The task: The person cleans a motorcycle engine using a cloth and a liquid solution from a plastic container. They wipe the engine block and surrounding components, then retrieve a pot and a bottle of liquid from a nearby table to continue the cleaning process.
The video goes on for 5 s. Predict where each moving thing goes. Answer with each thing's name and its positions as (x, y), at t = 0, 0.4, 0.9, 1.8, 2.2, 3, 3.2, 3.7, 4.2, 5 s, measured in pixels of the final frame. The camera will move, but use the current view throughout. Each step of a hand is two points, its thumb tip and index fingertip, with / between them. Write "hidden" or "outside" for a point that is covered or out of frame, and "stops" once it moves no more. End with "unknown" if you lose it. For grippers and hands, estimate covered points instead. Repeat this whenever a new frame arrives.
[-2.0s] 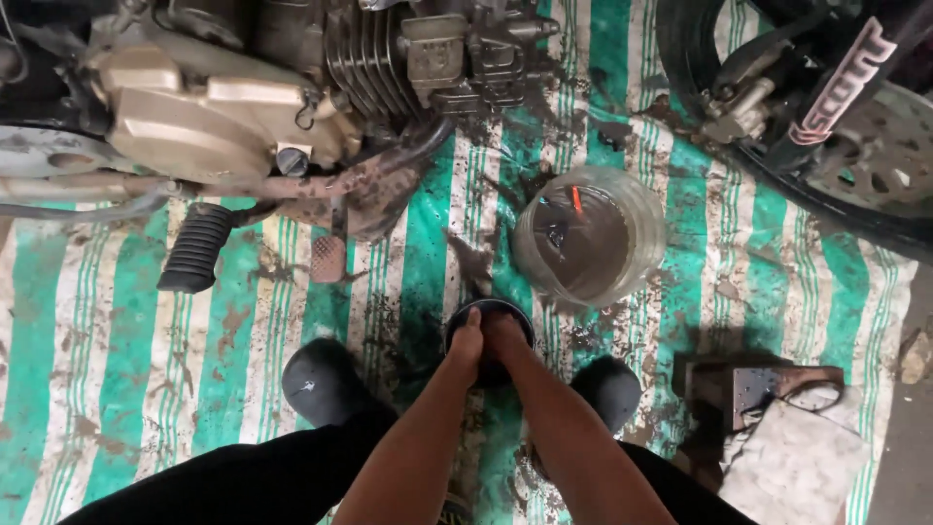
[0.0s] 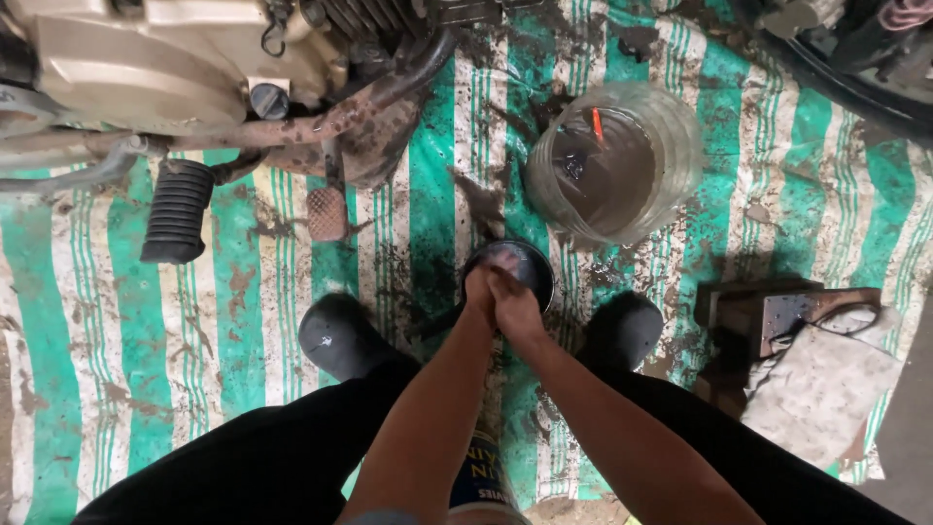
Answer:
left hand: (494, 292)/(491, 293) (496, 287)/(491, 290) (501, 288)/(497, 292) (486, 307)/(484, 294) (497, 277)/(491, 275) (495, 285)/(492, 274) (491, 286)/(489, 273) (489, 279)/(487, 260) (496, 287)/(496, 278) (485, 294)/(483, 276)
right hand: (484, 265)/(492, 267) (490, 286)/(490, 268) (497, 269)/(496, 258) (483, 267)/(490, 274) (488, 283)/(491, 272) (485, 268)/(499, 268) (494, 274)/(496, 267) (483, 268)/(487, 266) (494, 273)/(497, 267) (486, 266)/(488, 285)

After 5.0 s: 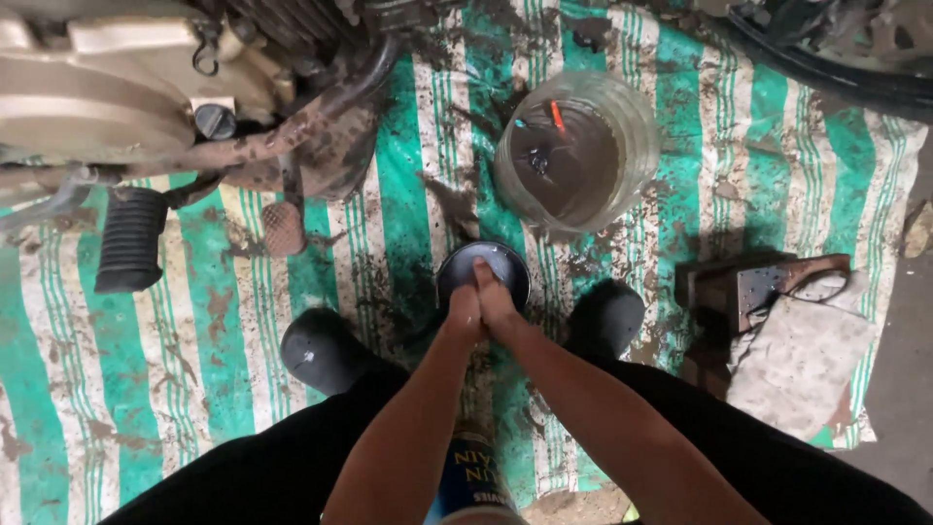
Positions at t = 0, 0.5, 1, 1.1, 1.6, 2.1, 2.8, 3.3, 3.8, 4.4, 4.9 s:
teal and black toothbrush: (532, 147) (532, 147) (532, 147) (532, 147) (532, 147) (542, 191) (604, 169) (427, 232) (418, 215) (408, 235) (399, 238)
left hand: (473, 286)/(470, 269) (463, 277)/(467, 282) (488, 274)/(484, 283) (486, 279)/(482, 287) (482, 295)/(481, 303) (510, 309)/(501, 300) (439, 210)/(446, 219) (380, 158)/(377, 146) (402, 167)/(403, 142) (402, 161)/(399, 151) (392, 154)/(396, 181)
right hand: (472, 256)/(476, 276) (482, 281)/(485, 281) (476, 266)/(471, 277) (480, 255)/(471, 273) (465, 291)/(479, 299) (534, 161)/(535, 160) (658, 172)/(646, 142) (485, 248)/(479, 213) (464, 214)/(443, 241) (440, 244)/(441, 253) (438, 247)/(443, 278)

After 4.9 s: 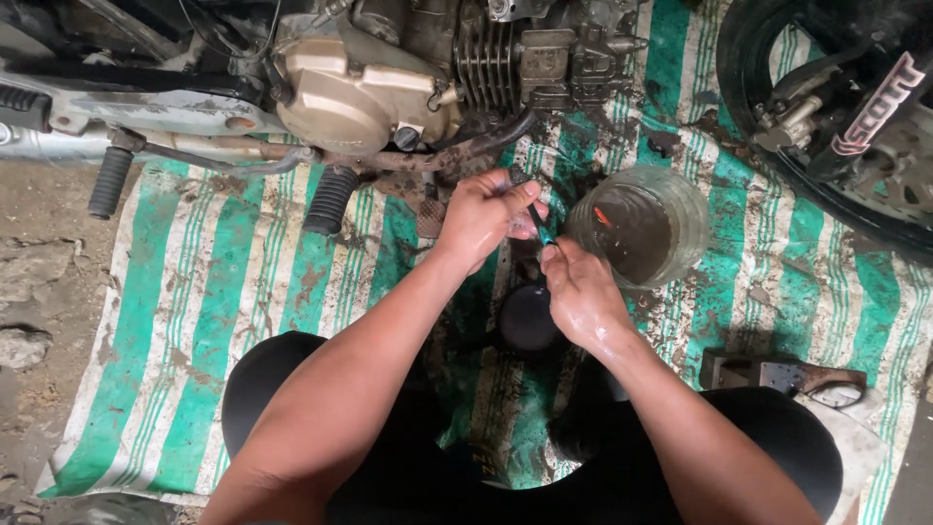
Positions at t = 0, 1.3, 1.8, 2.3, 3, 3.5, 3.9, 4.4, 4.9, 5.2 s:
teal and black toothbrush: (542, 230) (544, 233) (551, 239) (556, 237) (554, 241) (552, 238) (553, 236) (585, 254) (610, 252) (612, 253)
left hand: (536, 183)/(529, 201) (533, 179)/(532, 179) (537, 176)/(541, 186) (541, 171)/(545, 192) (537, 164)/(545, 196) (532, 161)/(541, 192) (521, 160)/(544, 195) (523, 183)/(502, 175) (519, 195)/(509, 187) (501, 178)/(502, 177)
right hand: (551, 250)/(543, 276) (555, 251)/(545, 278) (564, 260)/(554, 290) (568, 260)/(556, 288) (568, 263)/(556, 293) (565, 247)/(552, 278) (567, 244)/(562, 271) (594, 261)/(588, 289) (617, 264)/(608, 294) (619, 263)/(610, 294)

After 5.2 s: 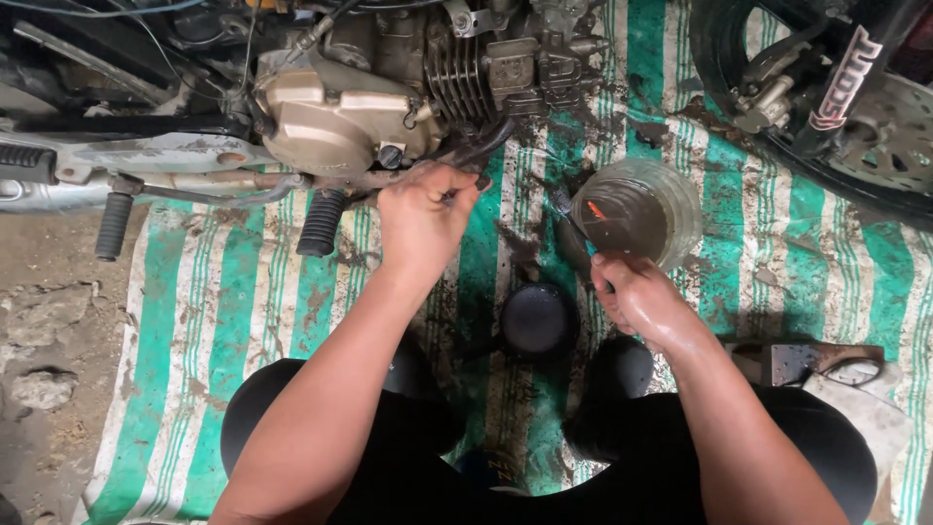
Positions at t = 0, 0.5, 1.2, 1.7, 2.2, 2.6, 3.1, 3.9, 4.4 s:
teal and black toothbrush: (589, 246) (597, 241) (595, 232) (606, 211) (622, 218) (609, 225) (608, 248) (630, 255) (619, 239)
left hand: (473, 187)/(473, 186) (466, 181)/(475, 177) (338, 123)/(381, 177) (94, 355)/(96, 354) (110, 337)/(177, 303) (200, 285)/(240, 286) (262, 350)/(245, 351) (581, 269)/(586, 287) (620, 200)/(613, 196)
right hand: (600, 256)/(596, 287) (605, 250)/(601, 283) (605, 236)/(603, 271) (615, 221)/(622, 239) (627, 219)/(633, 239) (624, 231)/(621, 254) (619, 255)/(608, 270) (634, 278)/(616, 261) (624, 262)/(601, 268)

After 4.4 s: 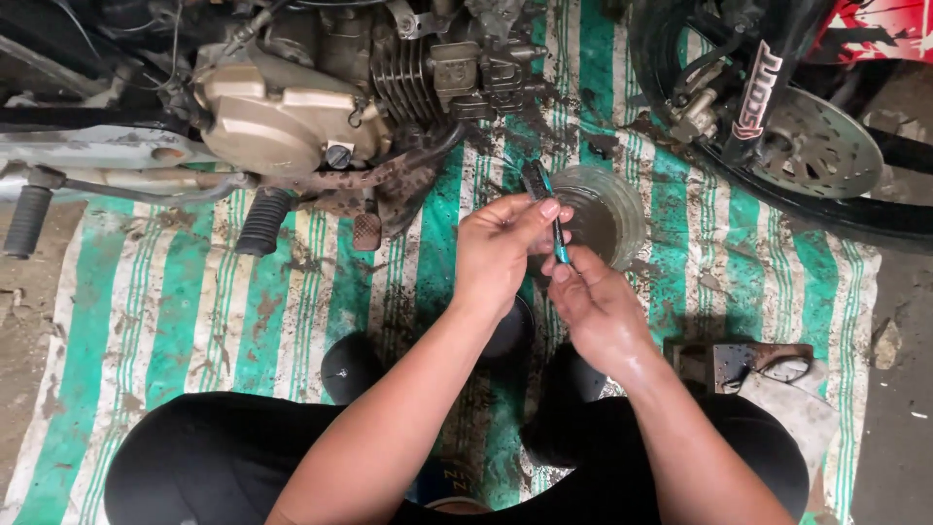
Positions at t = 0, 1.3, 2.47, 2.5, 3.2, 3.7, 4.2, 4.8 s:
teal and black toothbrush: (558, 244) (534, 251) (564, 253) (567, 254) (590, 228) (612, 234) (592, 231) (567, 279)
left hand: (556, 206)/(551, 202) (512, 179)/(530, 180) (490, 173)/(484, 169) (488, 171)/(483, 166) (88, 146)/(154, 130) outside/(49, 363) (157, 294)/(216, 273) (500, 336)/(503, 336)
right hand: (564, 265)/(543, 271) (530, 282)/(549, 285) (571, 277)/(569, 291) (570, 276)/(570, 291) (591, 256)/(596, 257) (617, 270)/(622, 260) (607, 265)/(600, 264) (587, 301)/(562, 296)

